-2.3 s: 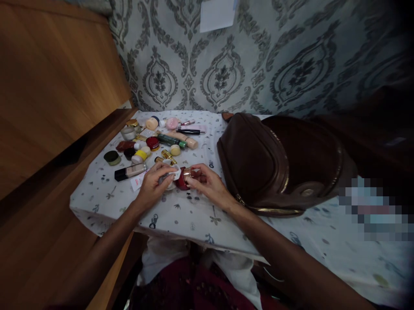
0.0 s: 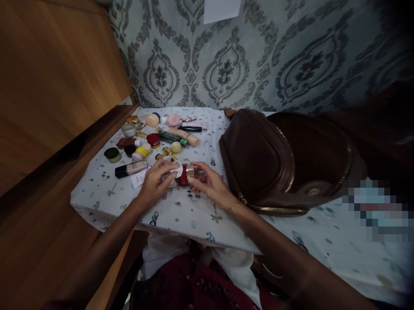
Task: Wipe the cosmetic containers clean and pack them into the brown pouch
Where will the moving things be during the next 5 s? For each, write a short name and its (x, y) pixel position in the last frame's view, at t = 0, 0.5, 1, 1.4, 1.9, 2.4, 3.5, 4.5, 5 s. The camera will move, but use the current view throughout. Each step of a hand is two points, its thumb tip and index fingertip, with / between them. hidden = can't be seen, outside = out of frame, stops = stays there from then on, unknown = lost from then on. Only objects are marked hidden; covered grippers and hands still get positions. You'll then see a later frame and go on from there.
right hand: (187, 178)/(188, 164) (186, 178)/(187, 164) (186, 181)/(188, 163) (187, 177)/(188, 167) (187, 179)/(187, 161) (187, 180)/(187, 161) (188, 176)/(190, 165) (187, 177)/(192, 173) (195, 165)/(192, 169)

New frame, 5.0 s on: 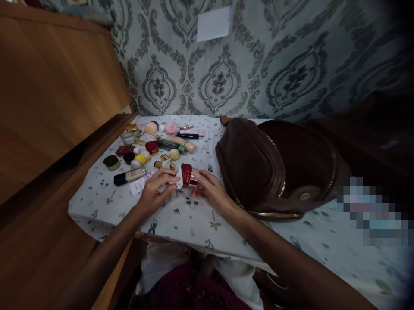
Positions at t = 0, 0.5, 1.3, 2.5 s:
red cosmetic jar with rose-gold lid: (189, 176) (184, 179) (185, 182) (198, 177)
white wipe: (177, 178) (170, 181) hidden (167, 187)
left hand: (175, 184)/(179, 181) (171, 180)/(175, 173) unknown
right hand: (192, 172)/(189, 176) (189, 180)/(187, 173) (179, 198)/(188, 172) (188, 189)/(199, 167)

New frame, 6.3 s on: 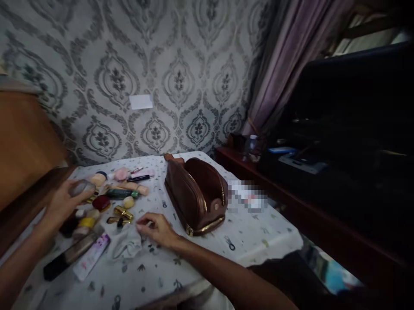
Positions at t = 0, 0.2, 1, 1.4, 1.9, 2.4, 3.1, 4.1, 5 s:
white wipe: (126, 246) (126, 246) hidden hidden hidden (129, 236) (150, 217) (126, 249) (124, 247)
frosted glass jar with gold lid: (81, 189) (129, 206) (147, 214) (140, 231) (139, 229) (144, 219) (147, 227) (143, 225) (142, 229)
left hand: (95, 187)/(85, 184) (131, 204)/(122, 195) (135, 225)/(136, 225) (143, 223)/(148, 218) (143, 214)/(143, 211) (132, 239)/(133, 227) (146, 217)/(151, 214) (143, 233)/(141, 211) (141, 235)/(140, 217)
right hand: (136, 228)/(135, 226) (142, 223)/(132, 220) (147, 208)/(145, 212) (133, 248)/(128, 233) (133, 245)/(131, 225) (137, 234)/(145, 217) (140, 238)/(140, 221) (140, 238)/(142, 219) (138, 244)/(141, 226)

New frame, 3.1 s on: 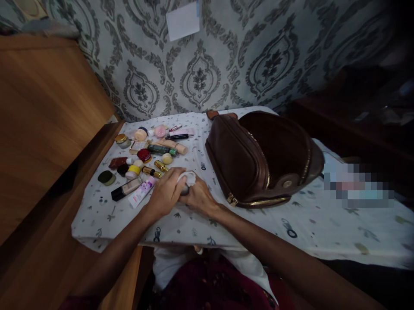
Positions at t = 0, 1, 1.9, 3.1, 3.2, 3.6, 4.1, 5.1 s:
white wipe: (187, 178) (163, 201) (162, 199) (157, 191) (158, 188) (170, 182) (165, 197) (168, 193)
frosted glass jar with gold lid: (183, 186) (179, 183) (178, 186) (179, 180) (177, 183) (185, 177) (177, 180) (178, 184)
left hand: (183, 177)/(188, 175) (179, 191)/(177, 170) (177, 193)/(177, 175) (160, 169)/(163, 169) (165, 170)/(168, 169) (169, 177)/(176, 172) (165, 176)/(167, 184) (165, 182)/(173, 181)
right hand: (177, 194)/(177, 179) (176, 194)/(178, 177) (175, 198)/(178, 183) (173, 190)/(173, 175) (171, 195)/(172, 177) (175, 187)/(175, 172) (172, 187)/(173, 174) (176, 181)/(173, 171)

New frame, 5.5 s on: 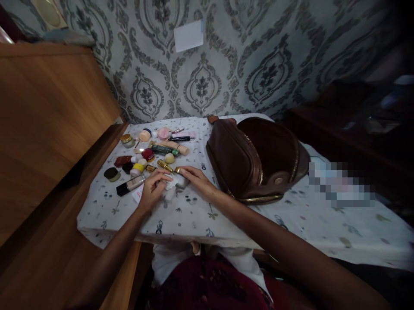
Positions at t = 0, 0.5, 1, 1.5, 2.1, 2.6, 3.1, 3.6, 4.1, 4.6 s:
white wipe: (169, 187) (165, 181) (166, 178) (169, 175) (172, 172) stops
left hand: (168, 179)/(171, 183) (167, 181)/(163, 171) (168, 172)/(168, 166) (186, 189)/(177, 166) (185, 187)/(177, 166) (182, 185)/(176, 167) stops

